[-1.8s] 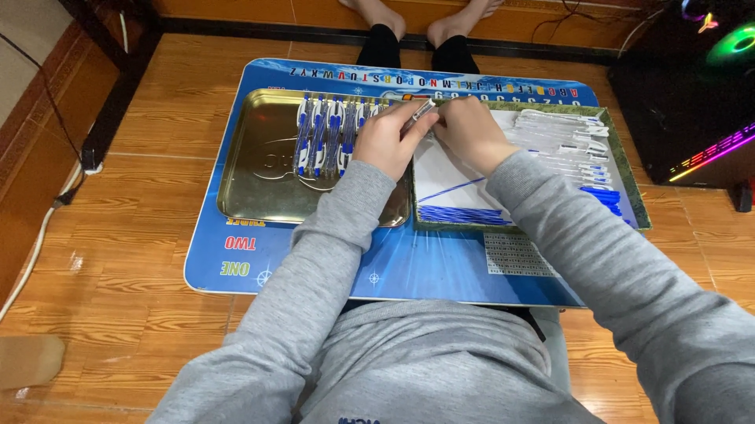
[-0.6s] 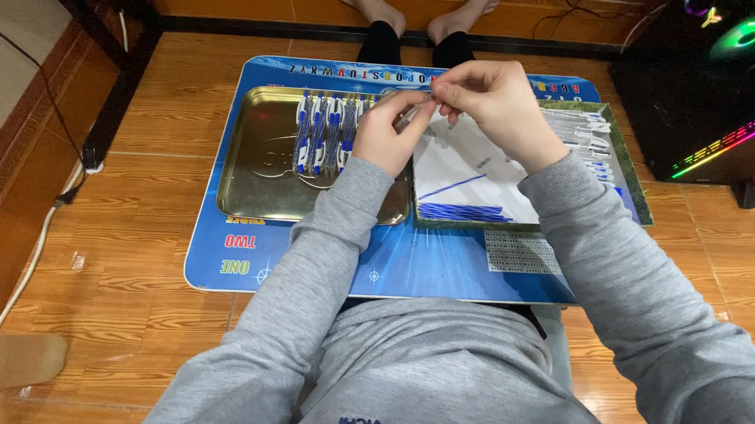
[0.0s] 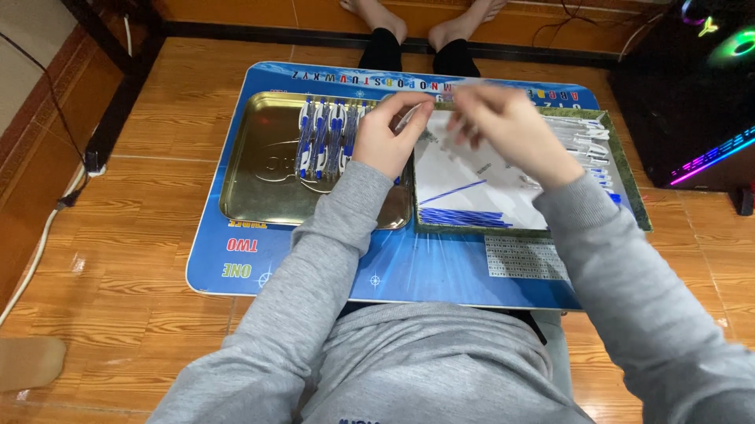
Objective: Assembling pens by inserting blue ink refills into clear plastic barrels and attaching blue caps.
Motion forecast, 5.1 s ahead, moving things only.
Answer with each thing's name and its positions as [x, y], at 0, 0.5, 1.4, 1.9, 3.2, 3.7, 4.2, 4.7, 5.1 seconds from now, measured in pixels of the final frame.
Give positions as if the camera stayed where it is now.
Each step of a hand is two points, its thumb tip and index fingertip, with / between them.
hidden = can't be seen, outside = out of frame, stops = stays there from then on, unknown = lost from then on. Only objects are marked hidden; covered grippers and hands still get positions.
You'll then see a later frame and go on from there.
clear pen barrel with white clip: [405, 119] [414, 120] [421, 138] [423, 136] [412, 133] [407, 132] [455, 162] [442, 162] [448, 165]
blue ink refill: hidden [469, 217] [501, 144] [504, 104] hidden hidden hidden hidden hidden
blue pen cap piece: hidden hidden hidden hidden [595, 213] [585, 207] [523, 134] [502, 141] [498, 141]
left hand: [429, 110]/[431, 100] [437, 116]/[440, 107] [449, 136]/[453, 126] [451, 134]/[450, 130] [438, 130]/[436, 122] [437, 126]/[434, 120] [490, 159]/[490, 154] [475, 157]/[478, 149] [479, 156]/[481, 147]
right hand: [456, 108]/[442, 102] [454, 218]/[458, 216] [493, 140]/[482, 141] [521, 95]/[517, 90] [600, 226]/[594, 213] [595, 200]/[589, 196] [554, 126]/[560, 115] [520, 134]/[528, 121] [516, 129]/[517, 117]

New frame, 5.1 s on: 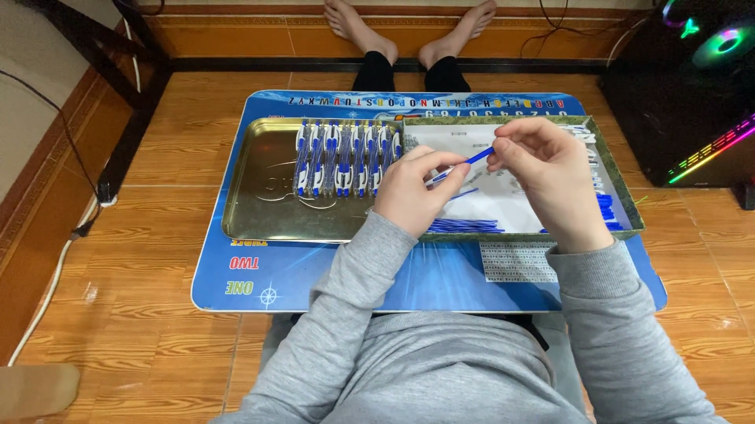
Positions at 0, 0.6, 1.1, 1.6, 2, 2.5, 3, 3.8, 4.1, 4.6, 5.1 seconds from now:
clear pen barrel with white clip: [435, 179] [445, 177] [448, 178] [448, 177] [445, 167] [441, 147] [383, 123] [288, 144] [295, 148] [296, 156] [287, 163]
left hand: [464, 169]/[466, 160] [472, 175]/[469, 162] [472, 171]/[479, 160] [473, 170]/[478, 157] [466, 159]/[461, 158] [447, 154]/[465, 117] [398, 123]/[391, 106] [277, 162]/[275, 160] [287, 162]/[283, 161] [289, 164]/[284, 164] [383, 131]/[387, 123]
right hand: [497, 142]/[497, 131] [499, 142]/[502, 148] [503, 139]/[506, 149] [497, 143]/[499, 148] [473, 167]/[452, 157] [514, 158]/[498, 132] [505, 167]/[493, 154] [505, 168]/[496, 145] [502, 169]/[490, 155] [518, 168]/[513, 159] [540, 183]/[537, 163]

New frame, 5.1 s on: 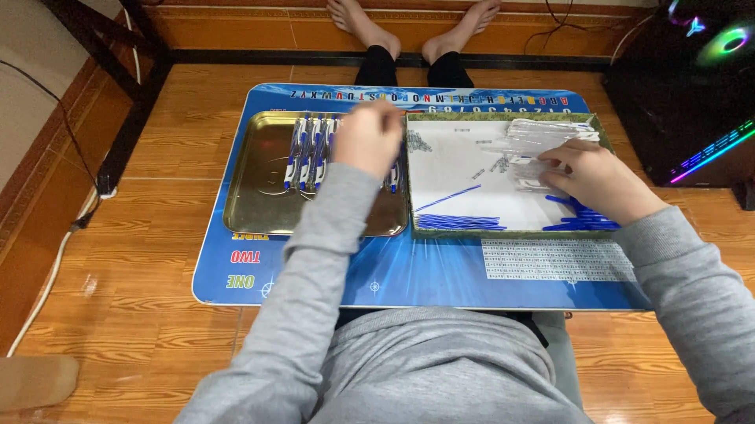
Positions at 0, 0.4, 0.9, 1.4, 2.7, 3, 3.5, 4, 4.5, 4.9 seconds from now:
clear pen barrel with white clip: [550, 168] [553, 173] [532, 148] [385, 100] [406, 108] [410, 111] [413, 115] [419, 123] [420, 134] [414, 126]
small metal spring: hidden hidden hidden hidden hidden hidden hidden hidden [442, 122] [437, 103]
left hand: [389, 123]/[393, 114] [438, 155]/[442, 153] [441, 154]/[443, 152] [388, 83]/[409, 85] [418, 104]/[428, 112] [424, 107]/[431, 120] [424, 113]/[427, 133] [426, 127]/[434, 102] [434, 132]/[434, 126] [431, 118]/[435, 112]
right hand: [546, 179]/[544, 159] [549, 182]/[546, 170] [545, 159]/[544, 152] [437, 151]/[436, 129] [426, 140]/[426, 137] [425, 143]/[427, 141] [435, 147]/[435, 139] [452, 118]/[444, 109] [447, 111]/[444, 107] [443, 104]/[440, 99]

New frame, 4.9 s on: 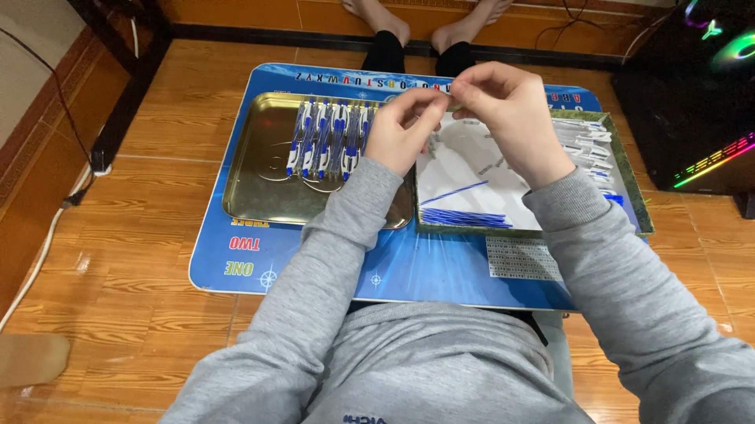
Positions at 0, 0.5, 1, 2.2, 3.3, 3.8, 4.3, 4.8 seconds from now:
clear pen barrel with white clip: [423, 114] [410, 113] [412, 114] [445, 150] [429, 131] stops
blue ink refill: [454, 192] [454, 192] [449, 199] [506, 151] hidden hidden hidden hidden
left hand: [441, 106]/[445, 100] [436, 97]/[444, 91] [438, 101]/[445, 94] [469, 155]/[474, 144] [457, 130]/[458, 119] stops
right hand: [456, 91]/[453, 87] [451, 162]/[451, 149] [440, 215]/[446, 208] [486, 122]/[481, 128] [606, 222]/[609, 212] [613, 222]/[600, 208] [607, 222]/[601, 210] [607, 223]/[604, 225]

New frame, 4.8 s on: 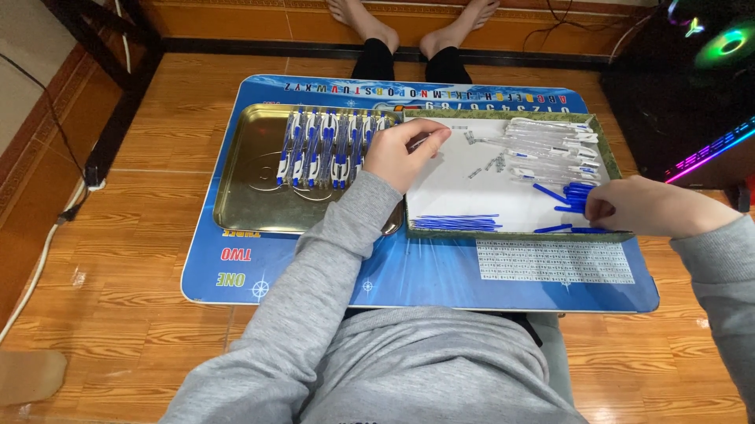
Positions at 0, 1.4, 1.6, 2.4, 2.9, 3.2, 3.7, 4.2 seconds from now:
clear pen barrel with white clip: [418, 143] [463, 157] [474, 166] [465, 166] [471, 173] [476, 168] [373, 124] [277, 115]
blue pen cap piece: [586, 213] [566, 143] [530, 145] [526, 141] [519, 152] hidden hidden hidden
left hand: [444, 138]/[444, 130] [490, 156]/[496, 143] [510, 166]/[509, 155] [499, 168]/[501, 156] [500, 178]/[500, 167] [492, 168]/[489, 156] [386, 119]/[384, 105] [281, 122]/[276, 114]
right hand: [598, 223]/[595, 225] [573, 146]/[573, 124] [532, 150]/[538, 131] [522, 151]/[557, 128] [529, 153]/[550, 141] [516, 156]/[497, 164] [532, 151]/[507, 144] [519, 164]/[504, 151]

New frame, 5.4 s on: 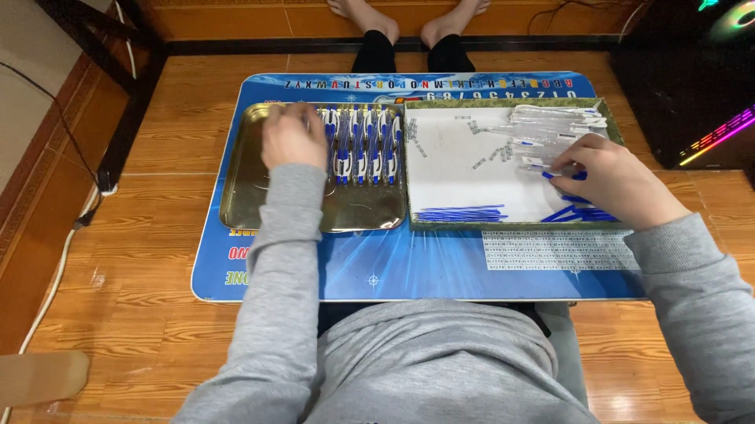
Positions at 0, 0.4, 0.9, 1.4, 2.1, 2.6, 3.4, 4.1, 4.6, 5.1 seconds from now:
clear pen barrel with white clip: hidden [557, 139] [542, 125] [535, 96] [420, 69] [419, 72] [415, 72] [414, 80] [425, 124] [440, 131]
small metal spring: hidden hidden hidden hidden hidden hidden [418, 132] [425, 109] [470, 61] [459, 91]
left hand: [310, 116]/[308, 110] [346, 117]/[344, 117] [344, 120]/[344, 119] [480, 127]/[475, 86] [398, 109]/[396, 96] [396, 110]/[394, 97] [391, 112]/[390, 99] [393, 112]/[387, 98] [434, 130]/[431, 105] [451, 132]/[452, 97]
right hand: [558, 184]/[557, 167] [560, 146]/[563, 132] [562, 131]/[567, 124] [511, 107]/[517, 92] [478, 160]/[476, 151] [490, 161]/[489, 154] [430, 135]/[425, 132] [435, 113]/[424, 108] [483, 51]/[469, 51] [471, 70]/[456, 70]

